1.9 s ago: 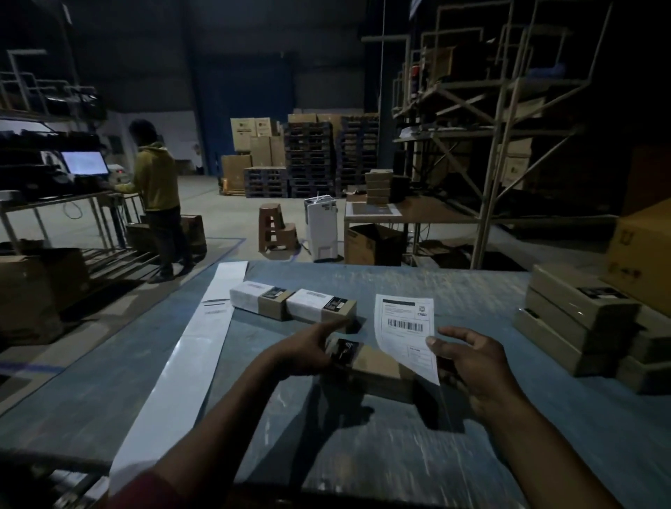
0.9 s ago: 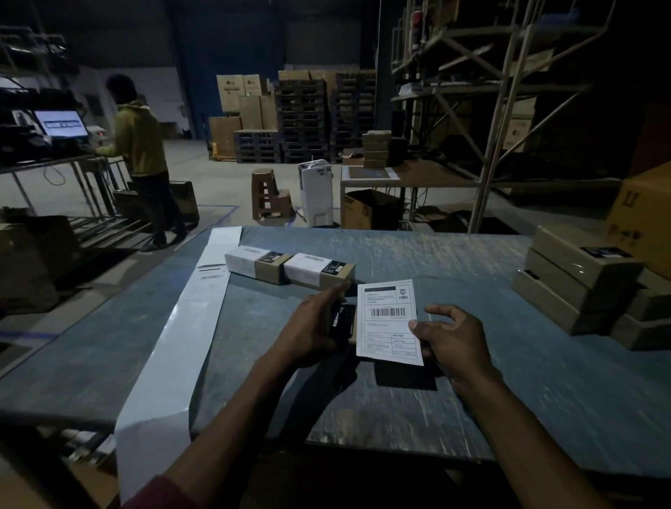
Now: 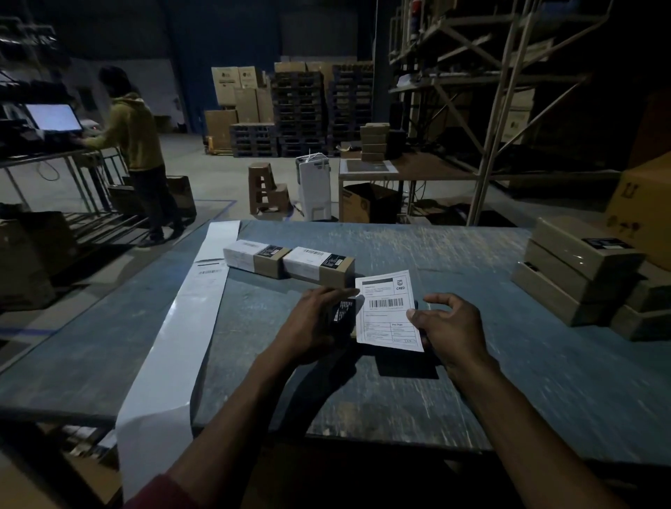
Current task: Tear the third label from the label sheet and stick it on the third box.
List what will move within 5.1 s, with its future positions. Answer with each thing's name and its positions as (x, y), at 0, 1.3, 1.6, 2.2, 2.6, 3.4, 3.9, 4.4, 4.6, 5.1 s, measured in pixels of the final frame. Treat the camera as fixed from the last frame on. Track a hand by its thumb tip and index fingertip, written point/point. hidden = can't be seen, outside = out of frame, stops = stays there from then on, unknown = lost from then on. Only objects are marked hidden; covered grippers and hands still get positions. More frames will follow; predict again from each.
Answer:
small brown cardboard box with black sticker: (375, 324) (375, 326) (375, 326) (374, 327) (373, 327) (376, 327) (371, 326) (363, 305) (362, 307) (371, 301)
left hand: (346, 334)/(352, 285) (346, 334)/(357, 291) (346, 332)/(355, 289) (343, 332)/(354, 289) (336, 336)/(354, 289) (339, 334)/(353, 288) (338, 335)/(349, 288) (340, 335)/(338, 262) (343, 305)/(319, 236) (370, 313)/(338, 257)
right hand: (407, 314)/(423, 301) (408, 313)/(423, 305) (407, 314)/(424, 306) (402, 313)/(420, 308) (402, 316)/(412, 319) (403, 314)/(409, 320) (393, 307)/(417, 315) (388, 309)/(391, 296) (394, 315)/(397, 292) (383, 341)/(393, 286)

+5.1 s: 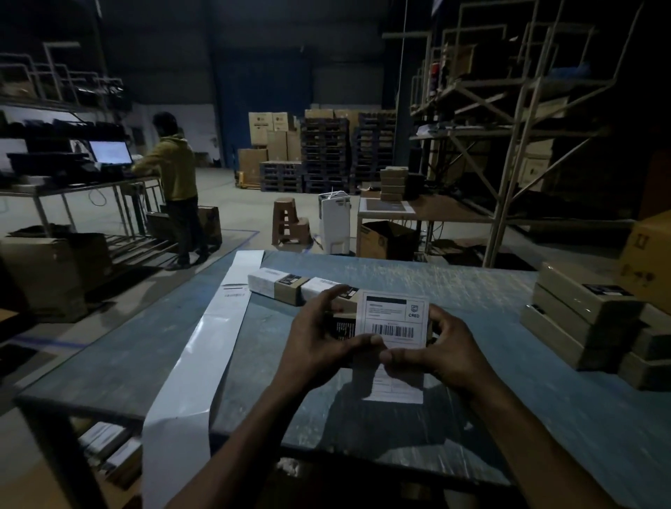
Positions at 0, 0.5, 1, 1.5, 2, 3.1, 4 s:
small brown cardboard box with black sticker: (377, 327) (368, 333) (362, 338) (356, 339) (352, 340) (364, 349) (378, 361)
white barcode shipping label: (392, 341) (386, 340) (374, 341) (369, 352) (368, 355) (379, 364) (394, 352)
left hand: (376, 337)/(350, 287) (373, 334)/(327, 273) (359, 349)/(323, 304) (361, 352)/(310, 285) (350, 358)/(326, 307) (346, 327)/(316, 294) (354, 380)/(369, 339)
right hand: (385, 364)/(397, 316) (380, 352)/(391, 319) (371, 359)/(384, 308) (370, 363)/(374, 324) (365, 358)/(371, 330) (399, 314)/(385, 333) (425, 325)/(395, 314)

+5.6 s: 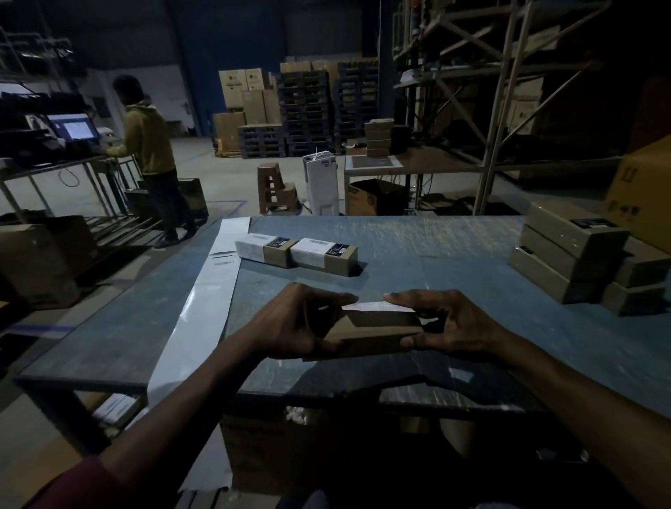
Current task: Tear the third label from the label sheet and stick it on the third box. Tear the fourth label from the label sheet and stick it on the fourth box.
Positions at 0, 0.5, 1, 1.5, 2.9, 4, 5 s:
small brown cardboard box with black sticker: (365, 331) (365, 338) (359, 339) (361, 342) (352, 325) (322, 237) (323, 239)
white barcode shipping label: (379, 312) (375, 324) (371, 326) (369, 327) (367, 319) (328, 236) (328, 237)
small brown cardboard box with black sticker: (576, 228) (576, 228) (576, 228) (576, 228) (576, 228) (576, 228) (562, 229)
right hand: (402, 337)/(387, 291) (399, 346)/(384, 299) (395, 355)/(375, 286) (416, 349)/(372, 321) (380, 336)/(376, 297) (333, 253)/(339, 229) (571, 237)/(590, 223)

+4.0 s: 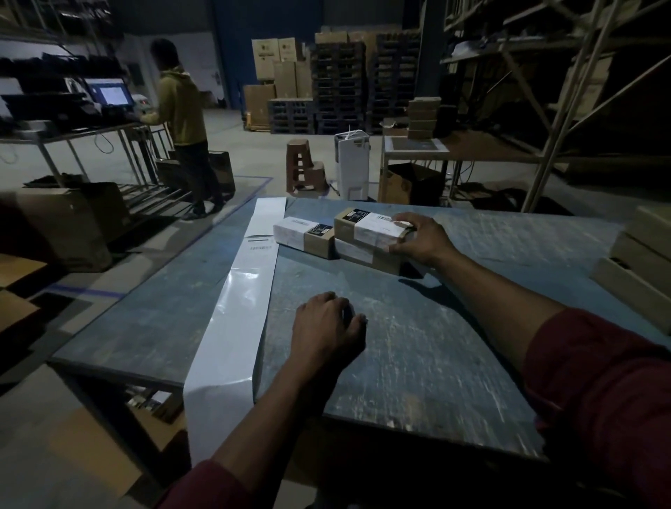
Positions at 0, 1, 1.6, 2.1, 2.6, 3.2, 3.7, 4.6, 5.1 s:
small brown cardboard box with black sticker: (652, 231) outside (459, 291) (398, 304) (339, 304) stops
white barcode shipping label: (257, 250) (257, 250) (257, 250) (257, 250) (257, 250) (257, 250) (257, 250) (259, 304) (256, 306)
long white label backing strip: (235, 320) (235, 320) (235, 320) (239, 301) (235, 336) (234, 346) (234, 349) (237, 342) (232, 351)
left hand: (364, 316)/(345, 328) (552, 332)/(526, 337) (384, 285)/(376, 285) (284, 310)/(250, 327) (207, 328)/(216, 302) (211, 315)/(192, 297) (214, 324)/(208, 328) (232, 316)/(232, 308) (230, 321)/(236, 308)
right hand: (387, 250)/(395, 222) outside (475, 314)/(477, 280) (375, 294)/(374, 272) (248, 319)/(244, 295) (243, 334)/(235, 299) (244, 337)/(242, 298) (235, 316)/(236, 295) (231, 314)/(233, 306)

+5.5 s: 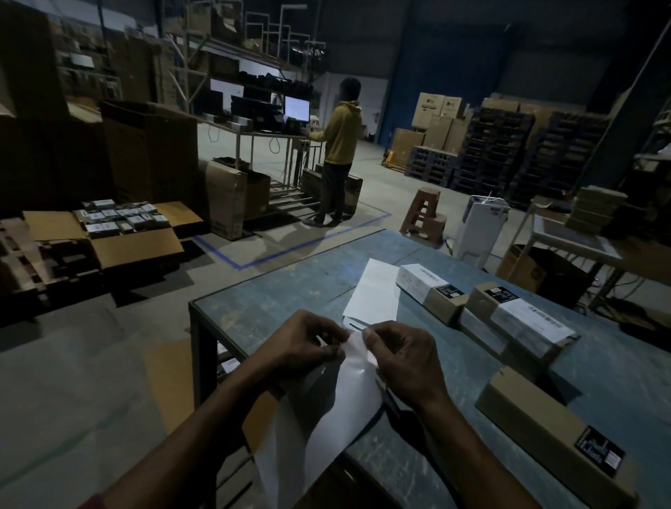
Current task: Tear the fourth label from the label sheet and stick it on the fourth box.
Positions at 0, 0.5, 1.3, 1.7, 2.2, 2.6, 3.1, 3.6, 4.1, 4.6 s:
small brown cardboard box with black sticker: (555, 437) (555, 437) (555, 437) (555, 437) (555, 437) (555, 437) (606, 469) outside outside outside
white barcode shipping label: (360, 341) (380, 332) (387, 306) (402, 286) (447, 302) (476, 344) (528, 380) (542, 422) (631, 503) outside
long white label backing strip: (338, 383) (323, 356) (347, 340) (346, 356) (350, 340) (331, 342) stops
left hand: (340, 350)/(348, 337) (293, 337)/(305, 308) (372, 368)/(345, 325) (387, 328)/(351, 272) (393, 339)/(359, 310) (470, 312)/(460, 340) (494, 363)/(500, 365) (510, 400)/(510, 405) (584, 457)/(584, 466) outside/(523, 432)
right hand: (367, 330)/(363, 334) (409, 319)/(403, 322) (416, 270)/(414, 280) (438, 257)/(434, 269) (468, 267)/(466, 273) (490, 356)/(487, 361) (568, 452)/(615, 405) outside/(635, 492) outside outside

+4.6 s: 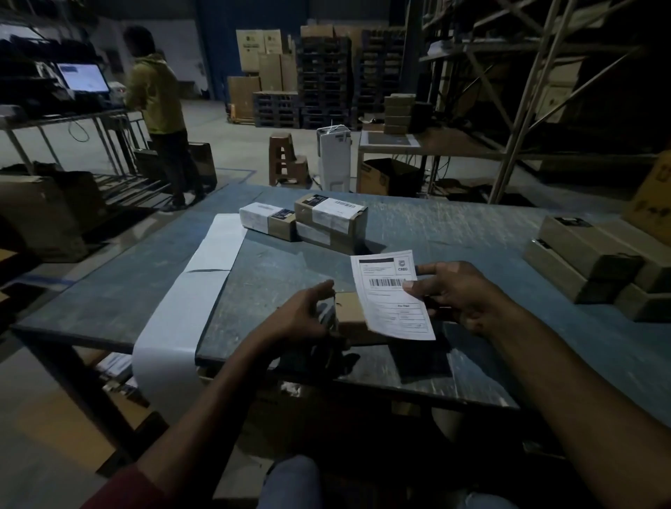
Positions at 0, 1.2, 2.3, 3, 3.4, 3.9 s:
white barcode shipping label: (391, 295) (381, 302) stops
left hand: (343, 342)/(331, 283) (347, 337)/(334, 266) (351, 332)/(350, 282) stops
right hand: (405, 291)/(403, 281) (394, 296)/(407, 273) (394, 300)/(408, 273) (392, 298)/(407, 272) (393, 299)/(408, 275) (394, 305)/(410, 283)

